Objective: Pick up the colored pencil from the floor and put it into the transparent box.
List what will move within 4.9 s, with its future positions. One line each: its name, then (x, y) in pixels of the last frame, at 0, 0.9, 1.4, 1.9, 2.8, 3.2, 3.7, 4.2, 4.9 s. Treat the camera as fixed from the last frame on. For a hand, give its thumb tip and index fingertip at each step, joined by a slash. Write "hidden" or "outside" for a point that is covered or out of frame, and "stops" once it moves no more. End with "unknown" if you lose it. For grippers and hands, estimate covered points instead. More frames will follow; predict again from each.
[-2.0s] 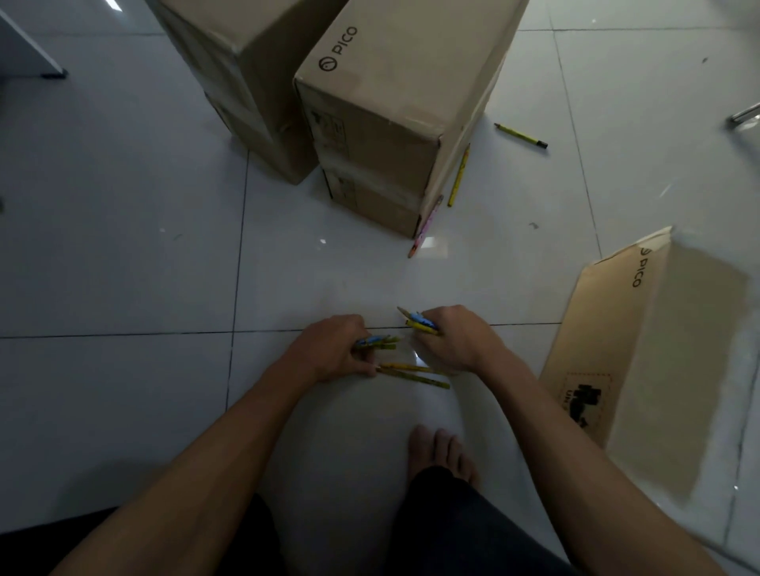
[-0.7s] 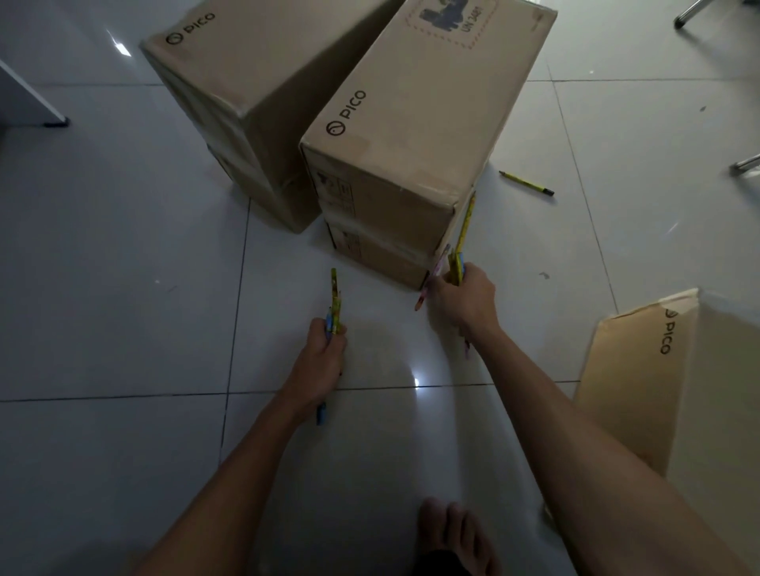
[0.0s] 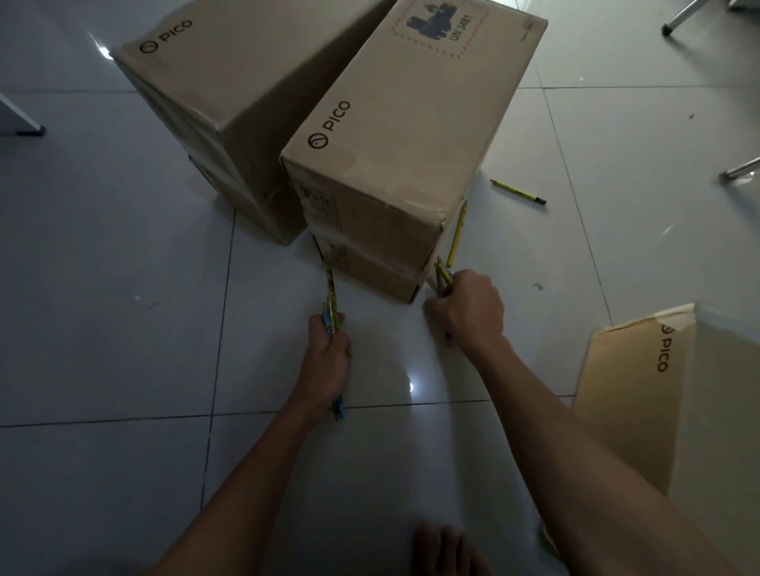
bunch of colored pencils: (445, 280) (467, 228) (506, 197) (504, 205) (456, 338) (459, 345) (415, 369) (385, 388) (383, 387)
small bunch of blue and yellow pencils: (331, 327) (323, 309) (327, 306) (326, 308) (375, 367) (396, 378) (362, 396) hidden hidden
yellow patterned pencil: (331, 292) (322, 271) (323, 269) (323, 270) (390, 335) (420, 351) hidden hidden hidden
yellow pencil with black end: (519, 191) (519, 191) (491, 194) (484, 205) hidden hidden hidden hidden hidden
left hand: (338, 334)/(344, 325) (333, 304)/(338, 320) (335, 305)/(339, 318) (335, 306)/(339, 317) (384, 367)/(394, 367) (409, 379)/(419, 386) (369, 367)/(387, 372) (362, 346)/(396, 365) (345, 322)/(399, 355)
right hand: (438, 302)/(452, 300) (449, 243)/(466, 250) (494, 215)/(507, 211) (500, 226)/(506, 222) (445, 344)/(458, 366) (439, 358)/(442, 362) (391, 362)/(404, 386) (372, 365)/(376, 392) (365, 378)/(373, 397)

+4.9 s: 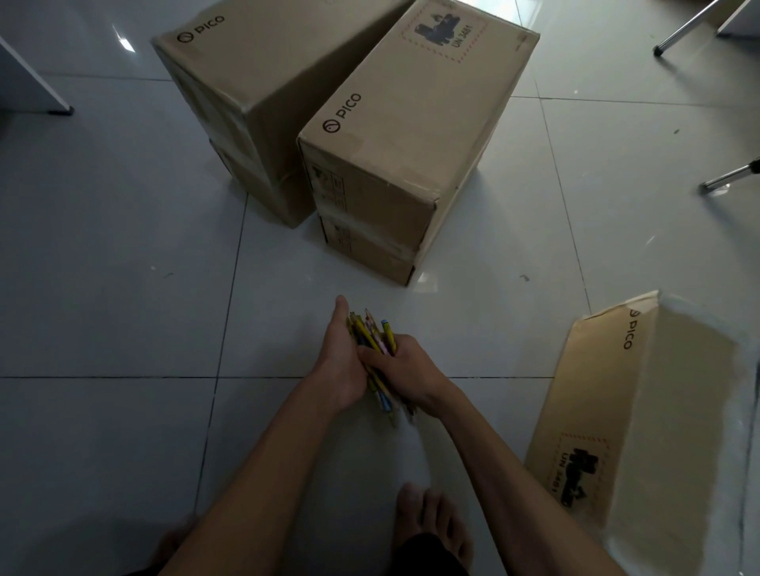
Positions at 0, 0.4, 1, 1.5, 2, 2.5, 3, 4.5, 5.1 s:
bunch of colored pencils: (378, 356) (379, 359) (347, 322) (235, 177) hidden hidden hidden hidden hidden
left hand: (346, 296)/(393, 329) (373, 307)/(391, 335) (320, 359)/(329, 343) (148, 166)/(132, 135) unknown
right hand: (361, 348)/(367, 365) (358, 361)/(360, 369) (331, 322)/(339, 325) (129, 139)/(164, 152) unknown

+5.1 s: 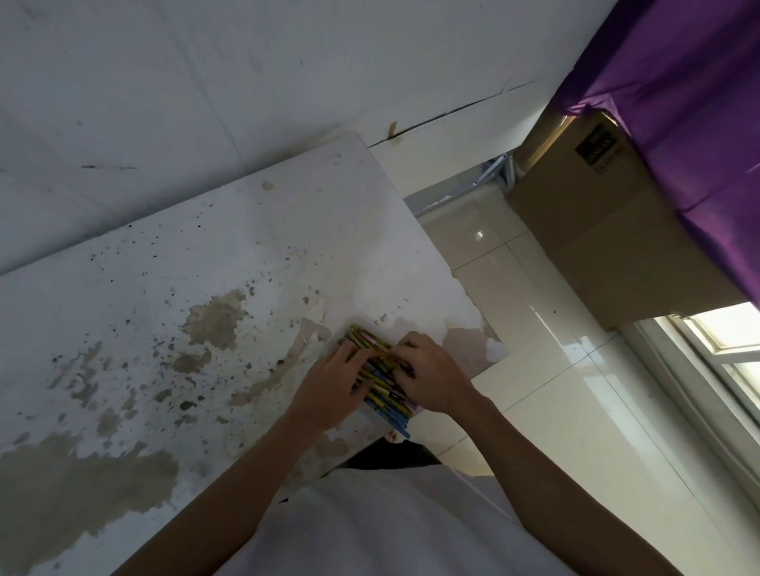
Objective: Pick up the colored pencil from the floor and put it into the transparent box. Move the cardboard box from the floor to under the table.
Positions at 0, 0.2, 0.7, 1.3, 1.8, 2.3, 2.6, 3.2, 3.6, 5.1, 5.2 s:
blue pencil: hidden hidden hidden hidden hidden (291, 495) (298, 503) (355, 426) (368, 407) hidden hidden
left hand: (370, 380)/(372, 356) (374, 379)/(378, 347) (388, 400)/(382, 349) (414, 430)/(409, 371) (404, 438)/(416, 385) (376, 502)/(385, 477) (320, 487)/(334, 466) (367, 417)/(391, 408) (369, 401)/(394, 398) (470, 537)/(471, 527) (463, 519)/(459, 507)
right hand: (399, 370)/(387, 356) (408, 366)/(393, 356) (425, 379)/(417, 364) (452, 444)/(456, 425) (471, 542)/(467, 526) outside (378, 567)/(374, 554) (399, 477)/(393, 469) (419, 465)/(413, 455) outside (525, 558)/(527, 550)

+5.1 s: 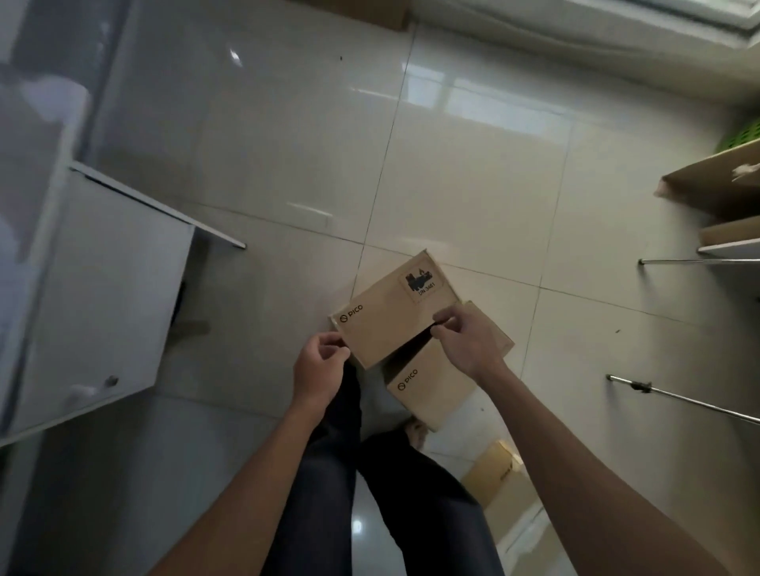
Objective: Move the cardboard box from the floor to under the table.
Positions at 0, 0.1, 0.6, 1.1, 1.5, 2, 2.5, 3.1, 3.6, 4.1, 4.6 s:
PICO cardboard box: (395, 310) (395, 310) (385, 310) (363, 259) (351, 164) (327, 38) outside (140, 62) (118, 59) stops
left hand: (345, 349)/(341, 339) (347, 337)/(337, 328) (353, 307)/(334, 319) (317, 252)/(292, 255) (286, 153)/(253, 159) (247, 21)/(233, 50) outside/(143, 6) (127, 80)/(119, 94) (113, 59)/(102, 82) outside (268, 70)/(248, 68)
right hand: (436, 326)/(433, 320) (424, 309)/(425, 300) (408, 282)/(433, 259) (402, 235)/(435, 213) (399, 124)/(435, 114) outside outside outside (146, 4)/outside outside (206, 23)/(207, 38)

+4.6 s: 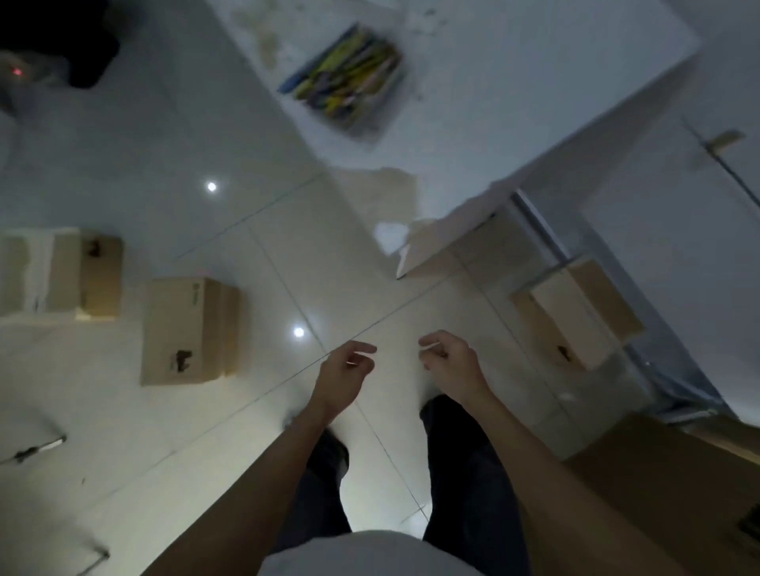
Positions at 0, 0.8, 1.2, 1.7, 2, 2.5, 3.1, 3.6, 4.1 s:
PICO cardboard box: (190, 330) (190, 330) (200, 330) (209, 336) (212, 352) (292, 373) (504, 381) (598, 355) (606, 319)
left hand: (367, 367)/(378, 356) (154, 384)/(150, 381) (166, 364)/(160, 388) (148, 370)/(149, 382) (121, 392)/(116, 400) (197, 395)/(192, 402) (485, 360)/(462, 362) (612, 319)/(594, 309) (594, 292)/(596, 285)
right hand: (424, 358)/(418, 350) (180, 308)/(179, 303) (167, 293)/(164, 272) (167, 300)/(182, 281) (188, 310)/(204, 294) (316, 337)/(335, 347) (608, 388)/(610, 409) (681, 421)/(675, 418) (640, 378)/(651, 371)

